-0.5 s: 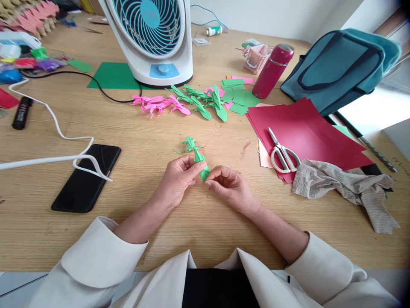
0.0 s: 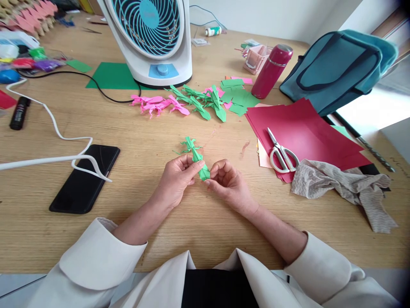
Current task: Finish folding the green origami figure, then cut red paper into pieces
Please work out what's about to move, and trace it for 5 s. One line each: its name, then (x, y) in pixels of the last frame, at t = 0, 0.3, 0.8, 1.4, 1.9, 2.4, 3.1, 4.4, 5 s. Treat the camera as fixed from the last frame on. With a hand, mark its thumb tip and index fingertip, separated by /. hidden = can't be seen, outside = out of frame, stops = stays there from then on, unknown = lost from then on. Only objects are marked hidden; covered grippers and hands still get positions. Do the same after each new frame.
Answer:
green origami figure: (201, 166) (201, 165) (200, 165) (199, 165) (201, 163) (203, 167) (204, 170) (207, 174) (202, 174)
left hand: (207, 163)/(199, 169) (206, 162)/(199, 168) (205, 161)/(196, 169) (203, 161)/(194, 170) (206, 164)/(199, 169) (207, 167)/(201, 170) (208, 172)/(203, 175) (204, 176)/(207, 178) (209, 176)/(206, 177)
right hand: (205, 183)/(214, 176) (206, 181)/(214, 174) (207, 177)/(215, 171) (209, 174)/(211, 168) (208, 174)/(214, 178) (217, 168)/(217, 169) (219, 166)/(221, 168) (221, 168)/(219, 166) (215, 174)/(214, 176)

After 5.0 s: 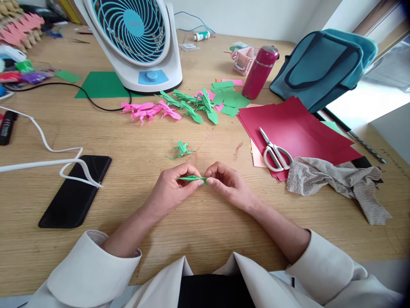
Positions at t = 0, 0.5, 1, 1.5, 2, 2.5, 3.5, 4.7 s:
green origami figure: (195, 179) (198, 177) (202, 178) (201, 173) (204, 182) (204, 182) (205, 187) (204, 187)
left hand: (202, 180)/(199, 182) (204, 179)/(197, 179) (209, 181)/(200, 180) (203, 179)/(198, 183) (206, 184)/(199, 186) (204, 186)/(201, 185) (195, 200)/(206, 196) (196, 203)/(204, 196)
right hand: (207, 179)/(207, 180) (201, 188)/(207, 188) (204, 179)/(211, 185) (205, 178)/(208, 176) (207, 176)/(215, 179) (211, 179)/(212, 181) (214, 183)/(213, 188) (215, 185)/(214, 186)

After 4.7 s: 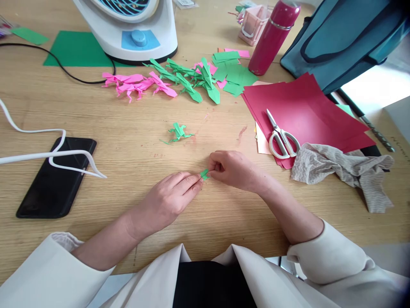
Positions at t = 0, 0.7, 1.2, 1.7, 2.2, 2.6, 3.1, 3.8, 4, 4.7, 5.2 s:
green origami figure: (204, 175) (203, 175) (204, 175) (203, 175) (206, 175) (207, 173) (207, 173) (208, 175) (207, 175) (209, 185) (209, 184)
right hand: (215, 172)/(214, 174) (211, 172)/(214, 173) (214, 173)/(211, 174) (210, 176)/(211, 181) (214, 182)/(216, 189) (214, 185)/(214, 189) (215, 187)/(213, 188) (226, 198)/(216, 186) (228, 197)/(218, 186) (219, 192)/(210, 182) (220, 191)/(210, 182)

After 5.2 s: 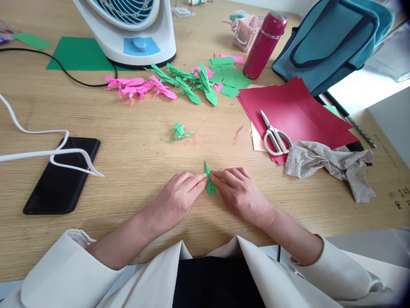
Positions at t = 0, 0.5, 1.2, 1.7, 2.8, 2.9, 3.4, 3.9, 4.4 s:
green origami figure: (209, 180) (209, 179) (210, 172) (211, 174) (212, 174) stops
left hand: (198, 191)/(210, 181) (202, 190)/(211, 182) (202, 184)/(212, 178) (201, 168)/(201, 172) (203, 172)/(200, 172) (202, 172)/(201, 172) (203, 171)/(201, 173) (205, 171)/(204, 174) (209, 174)/(208, 177)
right hand: (219, 186)/(210, 177) (219, 186)/(208, 178) (223, 187)/(213, 183) stops

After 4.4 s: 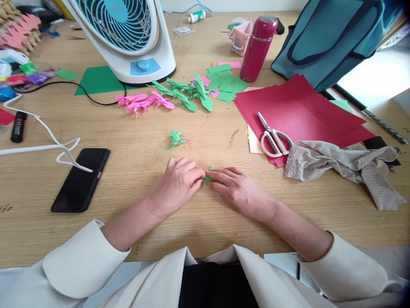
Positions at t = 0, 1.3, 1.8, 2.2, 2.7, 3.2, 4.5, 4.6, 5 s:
green origami figure: (208, 177) (203, 177) (203, 178) (203, 179) (202, 179) (206, 178) (180, 167) (180, 166) (178, 169)
left hand: (202, 178)/(201, 181) (198, 186)/(205, 185) (196, 189)/(204, 185) (196, 191)/(202, 185) (190, 195)/(195, 192) (200, 178)/(197, 183) (178, 169)/(170, 176) (179, 169)/(171, 176) (182, 172)/(176, 176)
right hand: (215, 189)/(209, 187) (217, 191)/(206, 187) (216, 192)/(209, 189) (215, 192)/(210, 190) (214, 194)/(208, 189) (215, 193)/(205, 188) (177, 171)/(184, 177) (177, 171)/(183, 178) (173, 179)/(182, 183)

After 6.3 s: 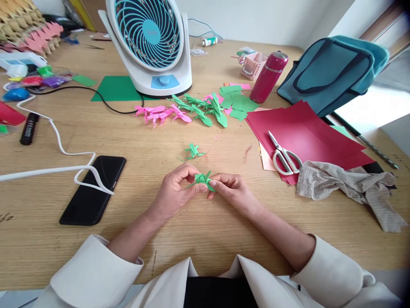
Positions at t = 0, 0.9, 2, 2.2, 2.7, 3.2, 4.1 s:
green origami figure: (203, 180) (217, 167) (216, 172) (214, 172) (213, 176) (212, 175) (212, 181)
right hand: (210, 181)/(205, 190) (223, 170)/(216, 174) (211, 178)/(211, 187) (211, 179)/(210, 189) (212, 179)/(213, 188) (213, 178)/(215, 188) (221, 174)/(220, 174)

